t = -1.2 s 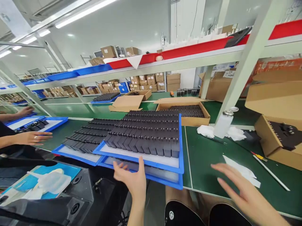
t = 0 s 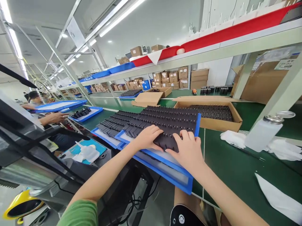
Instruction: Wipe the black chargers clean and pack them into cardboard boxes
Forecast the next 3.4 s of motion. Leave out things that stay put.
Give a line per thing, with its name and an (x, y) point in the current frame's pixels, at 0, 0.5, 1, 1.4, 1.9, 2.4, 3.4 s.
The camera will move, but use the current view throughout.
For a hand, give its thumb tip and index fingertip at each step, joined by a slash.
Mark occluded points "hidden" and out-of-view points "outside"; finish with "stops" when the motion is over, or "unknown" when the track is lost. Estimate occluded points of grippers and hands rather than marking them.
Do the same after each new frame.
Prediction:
row of black chargers: (165, 141) (167, 143) (167, 144) (239, 196) (262, 200) (263, 200) (266, 198)
left hand: (164, 152)/(163, 133) (165, 155)/(166, 134) (165, 150)/(163, 137) (237, 212)/(221, 176) (263, 220)/(246, 186) (248, 208)/(238, 178) (250, 212)/(238, 173)
right hand: (169, 148)/(174, 137) (168, 149)/(174, 138) (164, 150)/(173, 138) (232, 214)/(242, 181) (267, 211)/(273, 191) outside/(292, 187) outside/(288, 186)

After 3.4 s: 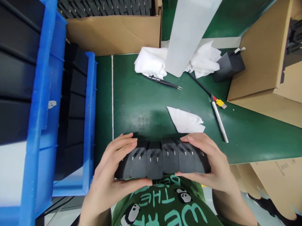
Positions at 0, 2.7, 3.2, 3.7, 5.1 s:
row of black chargers: (162, 159) (161, 172) stops
white wiping cloth: (185, 121) outside outside hidden outside
right hand: (178, 169)/(186, 138) outside outside outside outside

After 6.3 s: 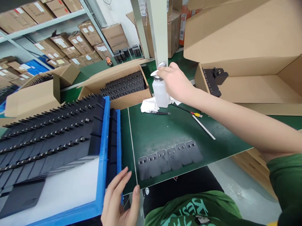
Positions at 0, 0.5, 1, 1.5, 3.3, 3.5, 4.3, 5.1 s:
row of black chargers: (168, 160) (167, 162) (171, 153) (171, 153) (166, 155) (167, 158) (165, 155) (160, 159)
white wiping cloth: (155, 73) (199, 148) (173, 156) (174, 154) (166, 160) (178, 156) (165, 159) (140, 173)
left hand: (135, 183)/(133, 174) (164, 177)/(153, 152) (168, 161)/(167, 148) (168, 158)/(167, 147) (160, 161)/(160, 152) (162, 162)/(162, 152) (148, 172)/(148, 150) (144, 173)/(140, 149)
right hand: (161, 74)/(155, 80) (202, 137)/(186, 133) (188, 179)/(170, 157) (185, 177)/(169, 153) (173, 176)/(161, 163) (189, 174)/(171, 159) (171, 175)/(161, 160) (146, 190)/(139, 181)

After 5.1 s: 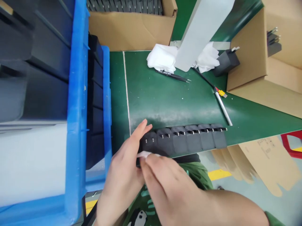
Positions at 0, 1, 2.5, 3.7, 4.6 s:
row of black chargers: (179, 141) (187, 141) (183, 135) (179, 134) (206, 137)
white wiping cloth: (145, 154) hidden (151, 133) (226, 116) (239, 137)
left hand: (146, 151)/(146, 121) (180, 161)/(170, 121) (212, 161)/(223, 151) (201, 152)/(220, 143) (186, 153)/(195, 112)

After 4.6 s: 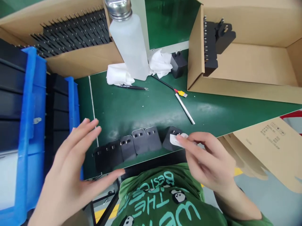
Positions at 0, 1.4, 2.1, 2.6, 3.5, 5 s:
white wiping cloth: (178, 139) (174, 146) (185, 149) (174, 145) (178, 144) hidden
left hand: (119, 163)/(102, 130) (163, 141)/(165, 128) (161, 142)/(164, 128) (159, 138)/(164, 128) unknown
right hand: (192, 146)/(181, 139) (186, 155)/(169, 152) (193, 159)/(175, 149) (180, 159)/(166, 151) (185, 149)/(174, 141) unknown

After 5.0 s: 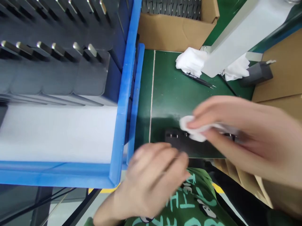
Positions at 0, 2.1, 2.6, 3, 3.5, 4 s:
stack of three black chargers: hidden (193, 173) (184, 150) (175, 165) (169, 170) (205, 163)
white wiping cloth: hidden (226, 154) (201, 203) (250, 141) (196, 141) (196, 141)
left hand: (182, 168)/(184, 150) (175, 149)/(187, 143) (162, 135)/(184, 136) (142, 137)/(179, 134) (132, 150)/(170, 134) (213, 171)/(184, 135)

